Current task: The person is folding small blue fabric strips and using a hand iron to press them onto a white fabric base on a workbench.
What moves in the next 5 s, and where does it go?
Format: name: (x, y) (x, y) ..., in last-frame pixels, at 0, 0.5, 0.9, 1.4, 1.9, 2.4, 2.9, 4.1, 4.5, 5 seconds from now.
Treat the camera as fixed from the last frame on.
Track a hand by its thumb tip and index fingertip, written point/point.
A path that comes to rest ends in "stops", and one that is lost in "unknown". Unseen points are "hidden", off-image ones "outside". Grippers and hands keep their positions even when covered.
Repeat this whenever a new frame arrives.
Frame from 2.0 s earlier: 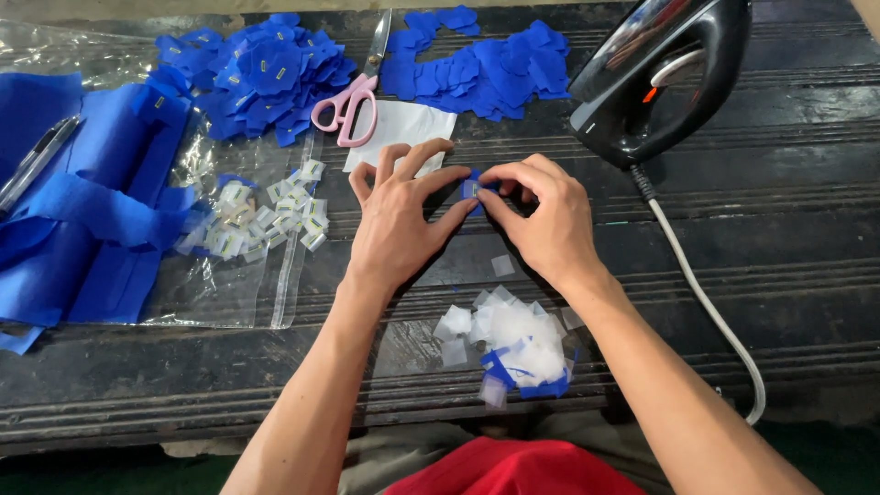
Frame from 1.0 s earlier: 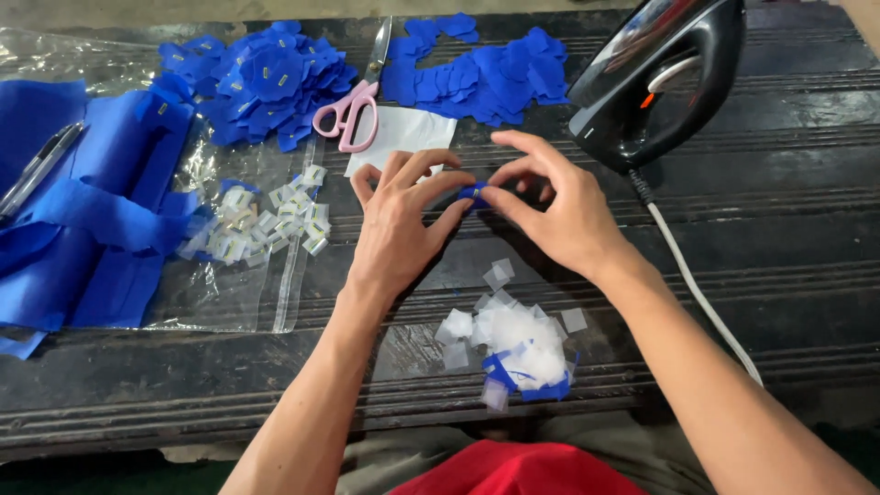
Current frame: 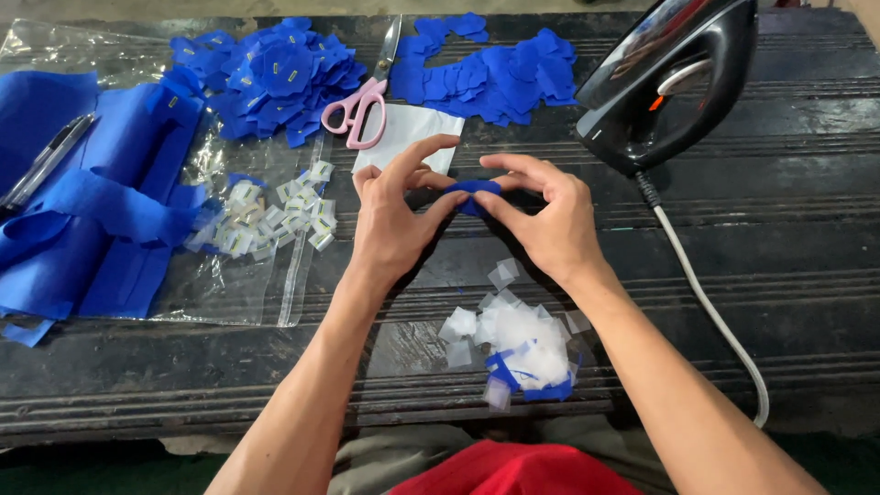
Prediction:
blue fabric piece with small label: (473, 194) (473, 195) (383, 107) (293, 63) stops
left hand: (468, 198)/(455, 138) (464, 188)/(458, 148) (365, 112)/(364, 107) (320, 86)/(333, 85) (424, 161)/(430, 155) (431, 172)/(437, 164) (429, 171)/(435, 162) (430, 170)/(441, 164) stops
right hand: (475, 198)/(478, 164) (482, 189)/(477, 165) (496, 176)/(486, 162) (499, 181)/(486, 173) (465, 277)/(467, 209) (484, 273)/(481, 223) (507, 272)/(512, 272) (476, 139)/(500, 111) (466, 147)/(482, 115) (469, 149)/(470, 123)

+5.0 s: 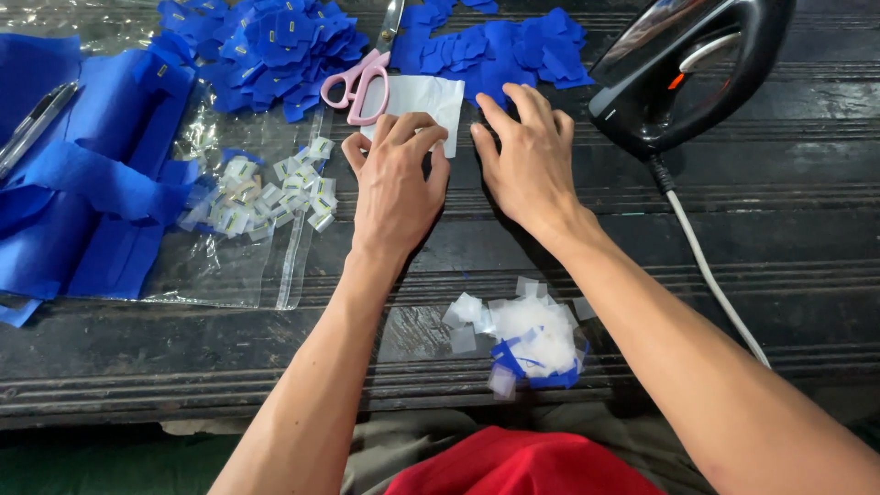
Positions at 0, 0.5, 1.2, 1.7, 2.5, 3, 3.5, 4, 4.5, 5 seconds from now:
plain blue fabric piece: hidden hidden hidden hidden (504, 103) (485, 156) (482, 168) stops
left hand: (436, 148)/(450, 144) (437, 148)/(451, 143) (436, 150)/(445, 140) (438, 150)/(445, 141) (436, 148)/(450, 143) (437, 148)/(450, 144) (439, 151)/(448, 143) (437, 150)/(447, 141) (434, 152)/(444, 146) (332, 151)/(312, 136)
right hand: (477, 125)/(479, 98) (477, 134)/(483, 103) (479, 133)/(487, 96) (486, 134)/(492, 99) (493, 127)/(491, 98) (506, 182)/(495, 167) (505, 191)/(486, 178) (506, 189)/(490, 178) (509, 186)/(492, 173) (507, 188)/(491, 166)

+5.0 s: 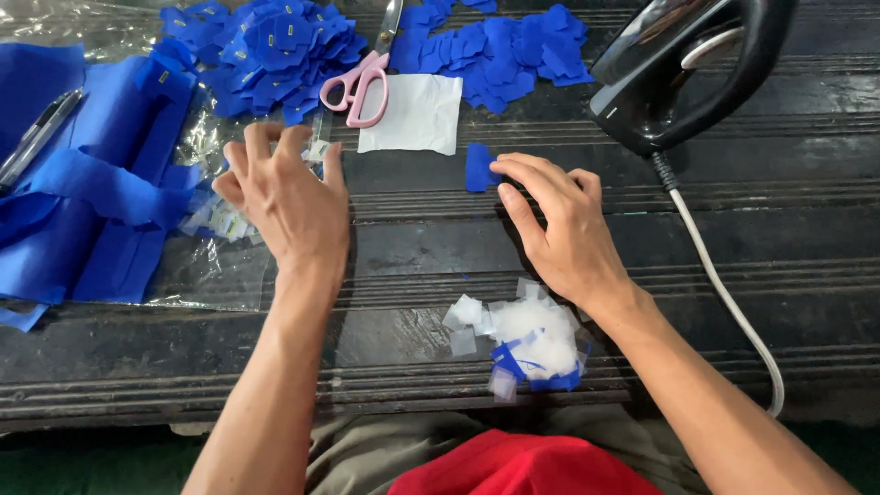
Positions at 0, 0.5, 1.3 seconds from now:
small translucent label: hidden (324, 155) (496, 177)
left hand: (329, 154)/(310, 139) (331, 154)/(324, 148) (496, 189)/(494, 166)

